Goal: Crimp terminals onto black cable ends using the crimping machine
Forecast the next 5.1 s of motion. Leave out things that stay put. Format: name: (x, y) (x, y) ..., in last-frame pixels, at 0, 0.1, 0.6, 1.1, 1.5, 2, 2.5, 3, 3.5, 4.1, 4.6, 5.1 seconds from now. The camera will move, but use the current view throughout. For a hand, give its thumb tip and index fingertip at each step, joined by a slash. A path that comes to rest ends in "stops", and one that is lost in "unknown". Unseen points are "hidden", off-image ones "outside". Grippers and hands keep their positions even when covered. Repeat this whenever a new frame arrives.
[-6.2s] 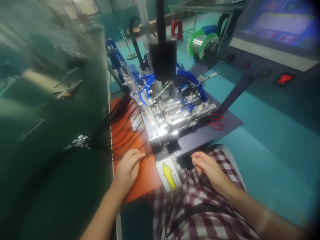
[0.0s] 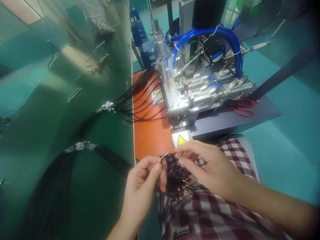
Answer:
bundle of black cables: (120, 165) (120, 165) (120, 166) (119, 165) (122, 165) (128, 168) (120, 165) (117, 166) (119, 164) (128, 168) (117, 161) (115, 163)
left hand: (161, 163)/(165, 167) (164, 165)/(165, 169) (169, 169)/(165, 175) (165, 166)/(162, 172) (162, 165)/(158, 170) (181, 177)/(183, 169) (164, 167)/(163, 171) (161, 166)/(161, 172) (162, 163)/(161, 171) (181, 178)/(182, 173) (159, 160)/(157, 163) (158, 160)/(157, 164)
right hand: (181, 158)/(174, 155) (175, 158)/(168, 154) (167, 162)/(166, 158) (165, 155)/(168, 158) (191, 171)/(191, 176) (187, 173)/(182, 175) (179, 167)/(177, 167) (169, 149)/(158, 147) (172, 153)/(161, 149) (188, 176)/(188, 182) (173, 152)/(164, 147) (164, 154)/(151, 152)

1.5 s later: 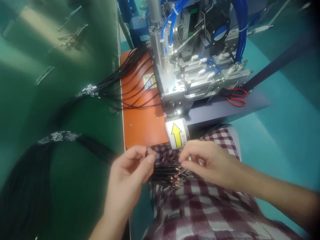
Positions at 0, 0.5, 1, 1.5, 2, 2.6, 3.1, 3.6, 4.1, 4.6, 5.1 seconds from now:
bundle of black cables: (106, 156) (115, 160) (104, 156) (101, 157) (103, 156) (115, 159) (100, 153) (97, 155) stops
left hand: (154, 154)/(150, 160) (174, 166)/(176, 158) (157, 157)/(155, 160) (154, 155)/(153, 162) (154, 153)/(153, 161) (174, 167)/(175, 162) (152, 149)/(149, 152) (150, 149)/(148, 153) (151, 151)/(148, 153) (153, 150)/(150, 152) (148, 150)/(148, 153)
right hand: (185, 160)/(184, 165) (181, 162)/(176, 164) (173, 156)/(171, 156) (162, 138)/(151, 136) (166, 141)/(154, 137) (181, 165)/(181, 170) (167, 141)/(157, 136) (156, 143)/(141, 141) (156, 143)/(145, 143) (157, 147)/(145, 147) (154, 143)/(151, 148)

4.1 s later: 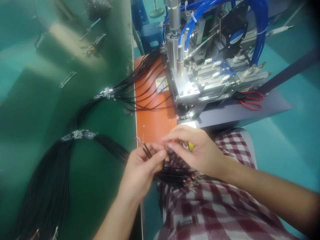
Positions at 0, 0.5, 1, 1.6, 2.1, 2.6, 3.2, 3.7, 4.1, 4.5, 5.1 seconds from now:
bundle of black cables: (119, 153) (119, 152) (120, 152) (120, 153) (128, 169) (131, 172) (100, 222) (103, 216) (115, 194) (126, 181) (127, 193)
clear plastic wrap: (81, 135) (81, 135) (81, 135) (81, 135) (81, 135) (68, 144) (45, 191) (45, 174) (64, 156) (70, 159) (82, 161)
left hand: (168, 151)/(164, 153) (169, 149)/(166, 152) (165, 150)/(164, 153) (164, 150)/(163, 154) (193, 222)/(196, 174) (56, 142)/(64, 138) outside outside outside (19, 180)/outside (41, 173)/(65, 164)
right hand: (172, 143)/(162, 142) (173, 147)/(162, 147) (169, 143)/(167, 148) (167, 144)/(168, 151) unknown

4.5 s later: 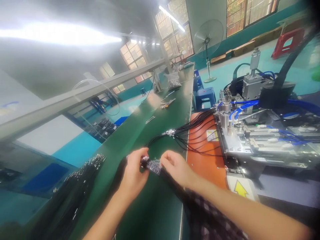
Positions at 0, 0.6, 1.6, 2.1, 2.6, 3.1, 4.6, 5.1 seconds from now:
bundle of black cables: (185, 195) (190, 199) (176, 209) (185, 188) (185, 187) (184, 181) hidden (183, 184)
clear plastic wrap: (154, 166) (161, 170) (146, 185) (161, 171) (144, 149) (118, 203) outside hidden
left hand: (144, 166)/(149, 152) (161, 166)/(162, 167) (158, 174)/(156, 167) (159, 181)/(154, 177) (147, 142)/(145, 138) (125, 182)/(123, 182) outside unknown
right hand: (161, 164)/(163, 167) (166, 158)/(167, 165) (162, 211)/(170, 210) (169, 186)/(175, 187) (169, 188)/(176, 188) (169, 178)/(176, 183) unknown

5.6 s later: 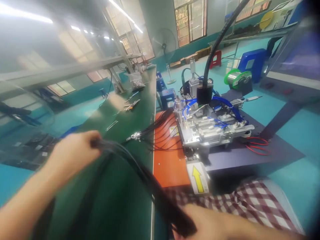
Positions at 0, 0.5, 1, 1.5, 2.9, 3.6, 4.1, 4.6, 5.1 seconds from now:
bundle of black cables: (147, 181) (157, 161) (151, 161) (154, 160) stops
left hand: (100, 149)/(103, 147) (175, 182)/(178, 177) (173, 181)/(176, 183) (187, 183)/(188, 189) (188, 156)/(187, 161) (189, 157)/(188, 161) (188, 159)/(188, 158) (190, 159)/(187, 161) (191, 161)/(189, 162)

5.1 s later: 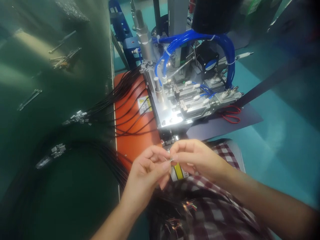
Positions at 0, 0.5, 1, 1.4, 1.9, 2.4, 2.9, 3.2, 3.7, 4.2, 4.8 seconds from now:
single black cable: (165, 168) (168, 172) (170, 177) (168, 173) (167, 172) (166, 171) (168, 175) (165, 170) (166, 163) (167, 155) (165, 156)
left hand: (172, 161)/(168, 160) (176, 164)/(171, 164) (182, 174)/(177, 168) (172, 160)/(170, 166) (172, 158)/(169, 163) (169, 157)/(167, 162) (178, 172)/(173, 171) (170, 158)/(166, 162) (171, 150)/(168, 152) (173, 140)/(169, 143) (170, 139)/(168, 145)
right hand: (171, 158)/(174, 162) (179, 160)/(179, 162) (181, 166)/(183, 171) (177, 150)/(175, 156) (173, 155)/(175, 161) (170, 159)/(172, 161) (177, 164)/(175, 167) (171, 150)/(170, 155) (169, 148)/(175, 156) (174, 139)/(174, 145) (171, 141)/(173, 147)

